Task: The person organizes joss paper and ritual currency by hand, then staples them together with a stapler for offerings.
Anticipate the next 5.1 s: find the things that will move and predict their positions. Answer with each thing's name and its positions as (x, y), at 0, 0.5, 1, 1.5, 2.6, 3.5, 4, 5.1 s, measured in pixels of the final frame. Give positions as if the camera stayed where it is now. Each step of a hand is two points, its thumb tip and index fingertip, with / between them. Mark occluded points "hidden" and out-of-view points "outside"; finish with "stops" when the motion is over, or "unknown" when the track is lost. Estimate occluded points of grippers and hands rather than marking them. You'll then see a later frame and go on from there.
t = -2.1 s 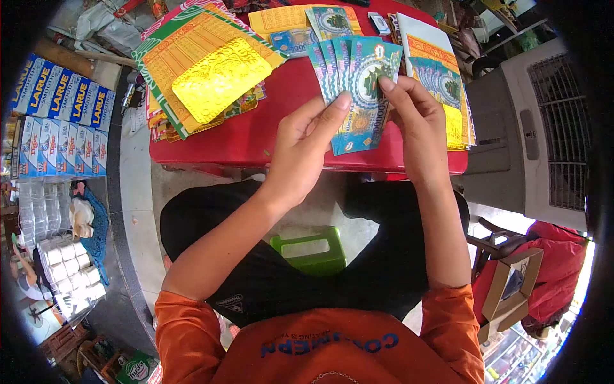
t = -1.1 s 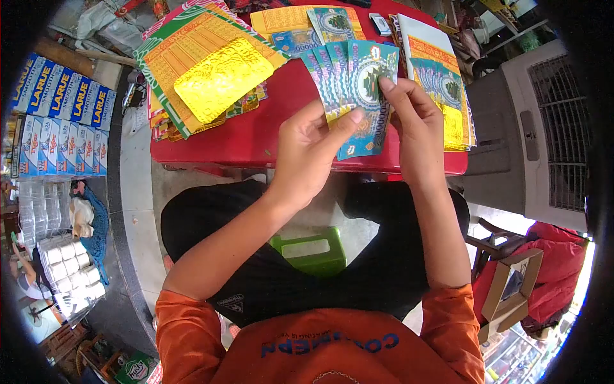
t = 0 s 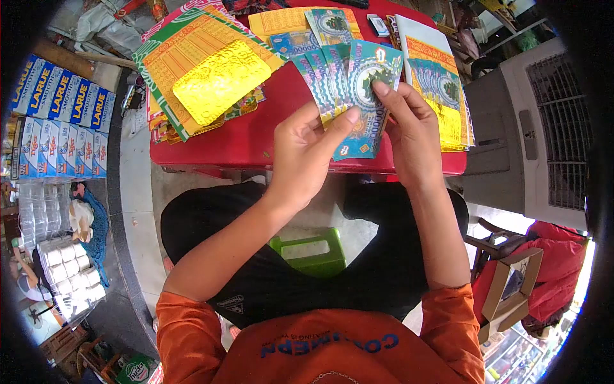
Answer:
fan of teal ritual banknotes: (351, 92) (357, 91) (359, 89) (356, 90) (388, 94) (192, 25) (189, 39) (183, 59)
green and orange joss paper set with gold foil: (206, 67) (206, 67) (206, 67) (206, 67) (206, 67) (201, 84) (188, 92) (194, 96)
left hand: (354, 114)/(358, 99) (357, 113)/(360, 97) (333, 95)/(343, 88) (332, 96)/(338, 87) (205, 116)/(224, 112) (212, 147)/(221, 134) (201, 130)/(220, 118) (211, 145)/(224, 127)
right hand: (381, 88)/(375, 87) (374, 94)/(364, 86) (373, 93)/(363, 86) (370, 94)/(362, 86) (403, 102)/(395, 86) outside/(190, 5) (185, 26)/(194, 25) (183, 57)/(192, 52)

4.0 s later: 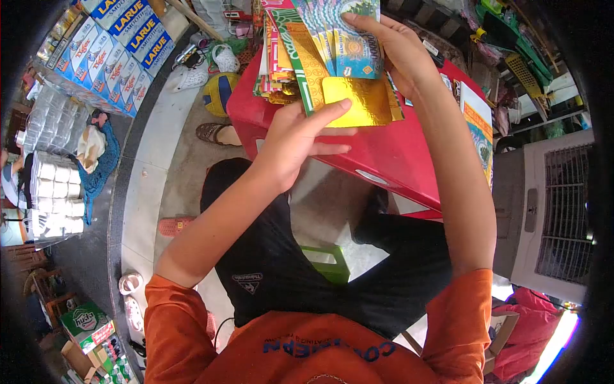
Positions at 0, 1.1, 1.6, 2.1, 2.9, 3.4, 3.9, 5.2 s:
fan of teal ritual banknotes: (342, 31) (344, 43) (344, 49) (349, 54) (343, 55) (339, 68) (342, 60) (461, 116)
green and orange joss paper set with gold foil: (334, 69) (335, 75) (334, 74) (334, 75) (333, 77) (339, 77) (345, 73) (464, 98)
left hand: (343, 103)/(346, 102) (339, 118)/(344, 111) (337, 115)/(343, 107) unknown
right hand: (349, 20)/(346, 22) (351, 43)/(348, 42) (352, 51)/(350, 51) (361, 60)/(358, 61) (354, 61)/(351, 61) (378, 68)/(391, 63) (389, 83)/(376, 94) (482, 135)/(482, 113)

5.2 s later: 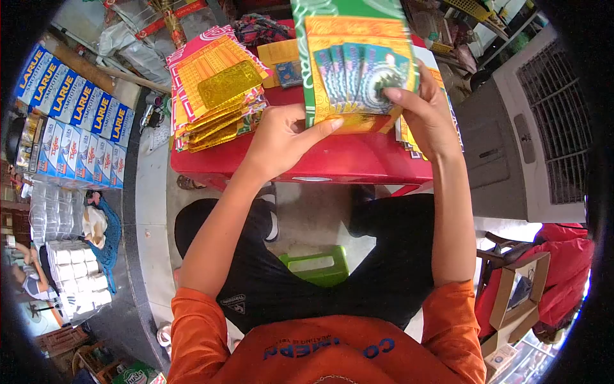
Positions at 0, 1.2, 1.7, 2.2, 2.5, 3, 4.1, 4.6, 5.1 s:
fan of teal ritual banknotes: (362, 79) (353, 118) (348, 97) (273, 93) (267, 89) (259, 93) (269, 98) (267, 99) (263, 99)
green and orange joss paper set with gold foil: (358, 58) (365, 79) (352, 69) (275, 98) (269, 95) (262, 99) (268, 106) stops
blue stapler: hidden hidden hidden (374, 90) (364, 78) (384, 112) (332, 126) stops
left hand: (329, 128)/(331, 118) (334, 139)/(334, 133) (328, 131)/(325, 121) (297, 123)/(290, 107) (291, 120)/(288, 109) (286, 118)/(288, 107) (297, 128)/(304, 121) stops
right hand: (388, 88)/(388, 62) (365, 121)/(363, 97) (370, 110)/(364, 88) (368, 73)/(387, 67) (371, 88)/(384, 79) (391, 110)/(370, 111) (336, 112)/(336, 139) (330, 111)/(321, 120) (331, 116)/(320, 124)

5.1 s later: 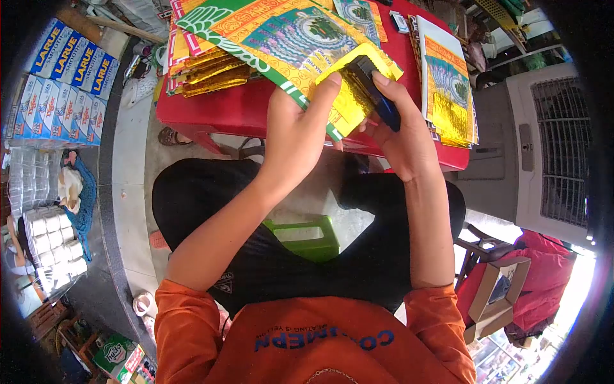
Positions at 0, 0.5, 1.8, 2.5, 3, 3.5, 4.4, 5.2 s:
fan of teal ritual banknotes: (300, 37) (301, 37) (317, 23) hidden hidden hidden hidden hidden
green and orange joss paper set with gold foil: (299, 48) (300, 48) (316, 36) (397, 111) (379, 101) (359, 96) hidden (363, 102)
blue stapler: (376, 90) (370, 89) (388, 91) (505, 118) (361, 61) (361, 73) (357, 79) (356, 80)
left hand: (337, 78)/(343, 76) (338, 77)/(340, 75) (337, 55)/(346, 61) (360, 137)/(348, 83) (338, 130)/(333, 85) (325, 140)/(327, 94) unknown
right hand: (381, 75)/(359, 82) (377, 73)/(357, 75) (398, 80)/(376, 85) (513, 111)/(504, 95) (352, 63)/(353, 55) (350, 83)/(356, 71) (347, 87)/(351, 72) (349, 89)/(351, 72)

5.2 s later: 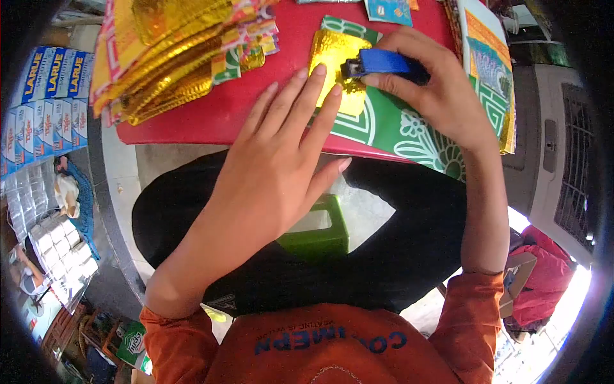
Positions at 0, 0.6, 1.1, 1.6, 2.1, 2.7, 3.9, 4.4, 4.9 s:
green and orange joss paper set with gold foil: (393, 106) (400, 103) (393, 102) (413, 114) (446, 232) hidden (501, 68) stops
blue stapler: (382, 65) (402, 53) (395, 58) (481, 30) (473, 65) (398, 87) stops
stack of teal ritual banknotes: (389, 10) (389, 10) (389, 10) (389, 10) (389, 10) (389, 10) (389, 10) outside (420, 24)
left hand: (338, 160)/(336, 93) (361, 143)/(355, 80) (365, 140)/(359, 76) (340, 164)/(359, 102) (259, 350)/(274, 348) unknown
right hand: (374, 85)/(376, 56) (390, 76)/(393, 51) (384, 77)/(393, 56) (468, 42)/(471, 35) (476, 82)/(484, 55) unknown

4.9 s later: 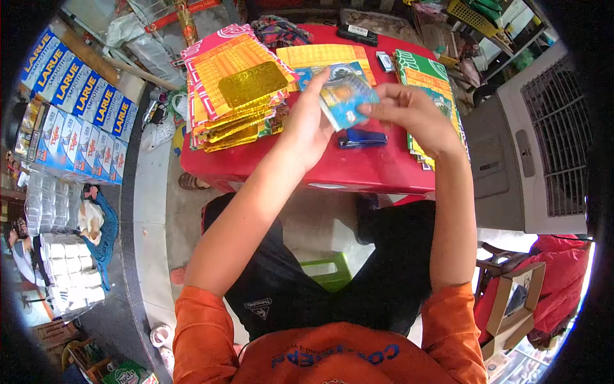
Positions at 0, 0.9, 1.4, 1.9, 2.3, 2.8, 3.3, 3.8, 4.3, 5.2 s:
stack of teal ritual banknotes: (343, 98) (349, 104) (347, 108) (356, 112) (340, 109) (332, 109) (350, 104) (370, 113) (381, 99) (346, 85)
pale green ritual banknotes: hidden hidden hidden hidden hidden hidden hidden (317, 101) (312, 103) (303, 92)
left hand: (329, 69)/(350, 74) (352, 94)/(367, 100) (353, 95)/(372, 100) (356, 98)/(367, 106) (337, 94)/(359, 100) (332, 95)/(351, 100) (351, 103)/(355, 105) (319, 80)/(344, 90) (319, 82)/(342, 89) (312, 77)/(325, 72)
right hand: (367, 107)/(370, 108) (368, 107)/(380, 64) (371, 109)/(376, 80) (454, 128)/(456, 112) (428, 90)/(419, 88) (370, 158)/(359, 138) (366, 109)/(368, 112) (386, 108)/(389, 104) (396, 94)/(398, 92) (365, 102)/(378, 93)

